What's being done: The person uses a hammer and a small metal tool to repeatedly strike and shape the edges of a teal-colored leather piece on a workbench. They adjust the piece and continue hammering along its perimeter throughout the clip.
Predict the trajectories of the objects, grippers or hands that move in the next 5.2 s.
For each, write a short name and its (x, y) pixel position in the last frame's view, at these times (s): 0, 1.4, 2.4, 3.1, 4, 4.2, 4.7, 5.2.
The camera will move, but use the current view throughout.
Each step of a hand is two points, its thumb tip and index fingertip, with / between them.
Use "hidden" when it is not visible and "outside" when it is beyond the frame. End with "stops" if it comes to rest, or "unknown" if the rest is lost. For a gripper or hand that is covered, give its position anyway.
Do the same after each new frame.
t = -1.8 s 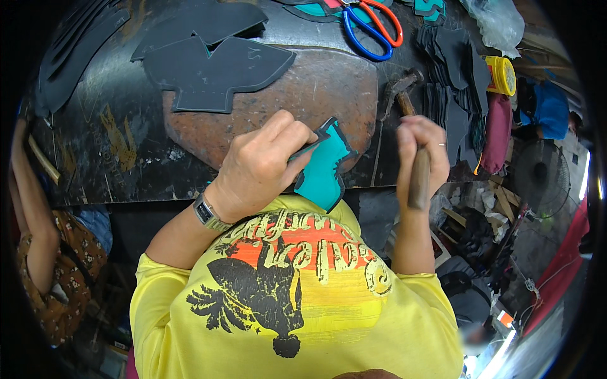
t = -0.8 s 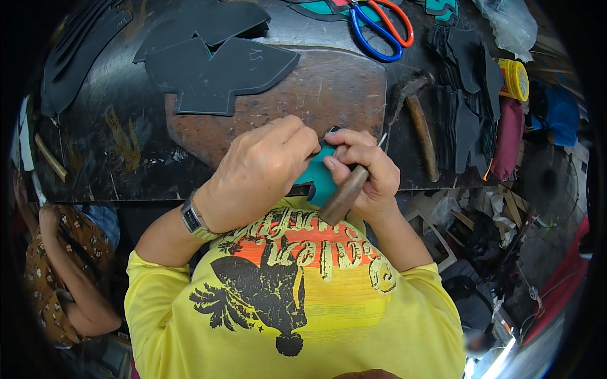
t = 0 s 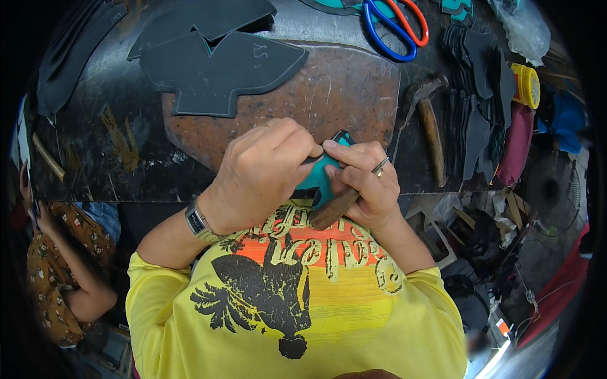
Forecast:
wooden-handled hammer: (428, 119) (428, 119) (428, 119) (428, 106) (370, 155) (414, 177) (390, 165) (421, 181)
wooden-handled awl: (342, 201) (313, 223) (309, 226) (453, 144) (407, 143) (455, 164) (431, 153) (468, 170)
teal and black leather piece: (320, 172) (298, 178) (301, 173) (340, 149) (331, 153) (341, 152) (329, 155) (338, 147)
left hand: (309, 165)/(306, 153) (276, 164)/(290, 153) (283, 148)/(293, 141) (301, 135)/(304, 131) (306, 136)/(307, 131) (305, 135)/(305, 129) (296, 141)/(294, 137) (297, 138)/(293, 135)
right hand: (323, 174)/(336, 175) (314, 207)/(326, 200) (308, 208)/(319, 198) (437, 136)/(451, 121) (358, 167)/(374, 138) (378, 186)/(411, 157) (368, 179)/(391, 154) (386, 194)/(425, 164)

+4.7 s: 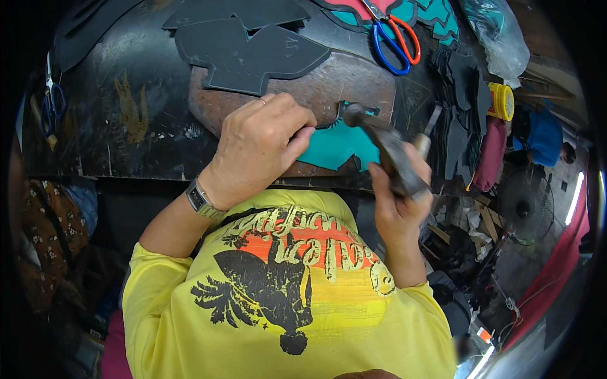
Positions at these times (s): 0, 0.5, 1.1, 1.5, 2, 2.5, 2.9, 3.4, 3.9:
wooden-handled hammer: (389, 152) (417, 160) (366, 150) (413, 116) (416, 129) stops
wooden-handled awl: (422, 144) (454, 153) (401, 142) (436, 137) (390, 152) (350, 181) (346, 183) (346, 181) (357, 182)
teal and black leather piece: (335, 143) (343, 136) (335, 145) (348, 141) (341, 140) stops
right hand: (366, 168)/(389, 143) (385, 177)/(419, 150) (358, 162)/(374, 141) (416, 130)/(442, 115) (358, 147)/(376, 126) (323, 165)/(335, 157) (321, 167)/(330, 159) (323, 163)/(330, 155) (326, 165)/(335, 158)

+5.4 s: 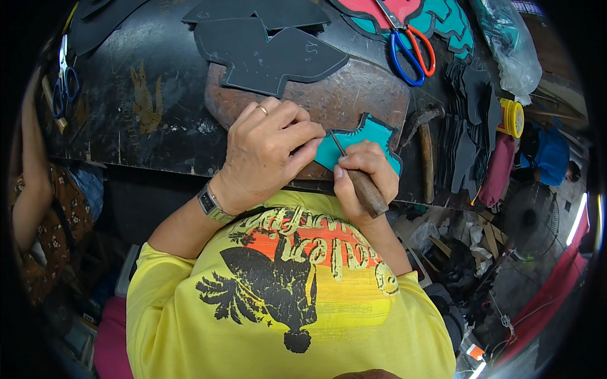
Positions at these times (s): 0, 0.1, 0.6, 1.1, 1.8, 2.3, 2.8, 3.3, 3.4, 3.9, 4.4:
wooden-handled awl: (361, 186) (361, 185) (358, 188) (360, 184) (349, 188) (357, 187) (358, 184) (352, 186) (354, 187) (360, 184) (362, 185)
left hand: (314, 144)/(315, 133) (314, 142)/(315, 132) (310, 143)/(312, 134) (310, 146)/(312, 136) (308, 150)/(308, 135) (308, 151)/(312, 137) (308, 151)/(311, 138) (303, 154)/(302, 140) (303, 154)/(303, 142) stops

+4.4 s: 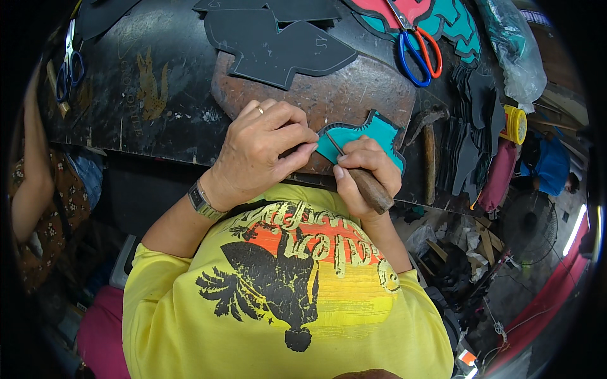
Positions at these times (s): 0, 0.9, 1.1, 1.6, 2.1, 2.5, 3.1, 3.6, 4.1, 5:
wooden-handled hammer: (430, 145) (430, 145) (430, 145) (430, 145) (430, 145) (430, 145) (417, 122) (353, 122) (353, 130) (462, 135)
wooden-handled awl: (364, 182) (352, 185) (348, 187) (355, 185) (348, 182) (350, 152) (416, 146) (369, 160) (367, 177) (458, 185)
teal and black leather piece: (356, 137) (356, 138) (357, 137) (357, 137) (360, 136) (368, 135) (357, 136) (356, 126) (361, 125) (367, 168)
left hand: (307, 149)/(308, 139) (299, 149)/(300, 143) (299, 148)/(300, 143) (294, 147)/(301, 141) (297, 152)/(296, 142) (290, 139)/(289, 134) (315, 177)/(333, 155) (317, 180)/(346, 152) (322, 177)/(346, 154) (340, 175)/(351, 161)
right hand: (334, 167)/(341, 159) (326, 169)/(330, 165) (323, 170)/(327, 165) (323, 172)/(328, 165) (319, 171)/(323, 165) (317, 144)/(329, 125) (412, 139)/(428, 136) (359, 145)/(365, 123) (358, 152)/(355, 115) (436, 152)/(453, 135)

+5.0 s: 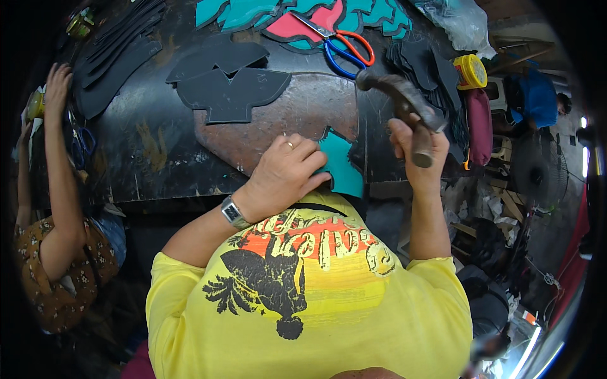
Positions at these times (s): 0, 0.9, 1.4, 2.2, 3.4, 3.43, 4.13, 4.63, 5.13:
wooden-handled hammer: (402, 99) (333, 137) (315, 154) (277, 182) (373, 102) (372, 102) (373, 100) (369, 92) (373, 105)
wooden-handled awl: (421, 144) (359, 171) (338, 187) (308, 204) (380, 126) (380, 126) (379, 122) (397, 126) (372, 131)
teal and black leather piece: (338, 163) (292, 114) (289, 120) (289, 117) (202, 55) (204, 54) (213, 54) stops
teal and black leather piece: (231, 93) (231, 93) (231, 93) (231, 93) (231, 93) (231, 93) (237, 90) (286, 129) (306, 142)
left hand: (318, 177)/(321, 162) (283, 120)/(277, 99) (283, 121)/(278, 98) (280, 121)/(275, 99) (205, 60)/(178, 40) (207, 61)/(183, 41) (221, 117)/(226, 94) (271, 131)/(270, 109) (289, 151)/(293, 118)
right hand: (387, 125)/(398, 104) (336, 161)/(338, 134) (321, 178)/(319, 155) (299, 200)/(295, 176) (372, 116)/(380, 101) (372, 116)/(380, 101) (372, 112)/(380, 96) (371, 107)/(381, 91) (336, 121)/(339, 101)

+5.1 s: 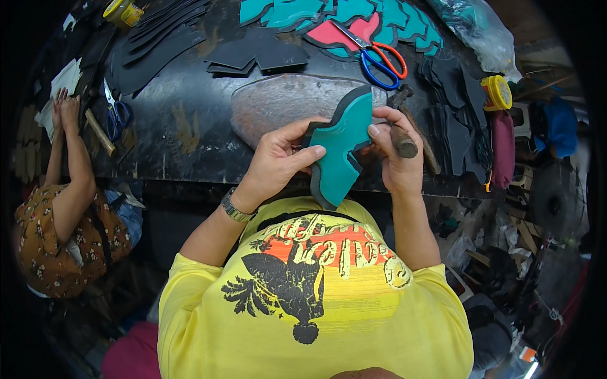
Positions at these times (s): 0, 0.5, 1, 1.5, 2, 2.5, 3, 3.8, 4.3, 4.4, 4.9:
wooden-handled awl: (401, 140) (392, 146) (417, 147) (381, 144) (378, 147) (370, 152) (372, 151) (368, 152) stops
teal and black leather piece: (340, 142) (336, 147) (321, 166) (318, 158) (318, 149) (317, 149) (316, 151) (313, 151) stops
left hand: (321, 151)/(327, 121) (325, 143)/(331, 125) (324, 130)/(326, 116) (324, 138)/(331, 126) (322, 141)/(329, 127) (315, 141)/(323, 127) (317, 140)/(325, 127) (314, 144)/(321, 130) stops
right hand: (368, 128)/(372, 109) (360, 134)/(365, 113) (381, 137)/(389, 127) (354, 136)/(357, 133) (350, 143)/(354, 136) (343, 141)/(347, 135) (344, 142)/(348, 135) (341, 144)/(345, 138) (337, 147)/(342, 141) stops

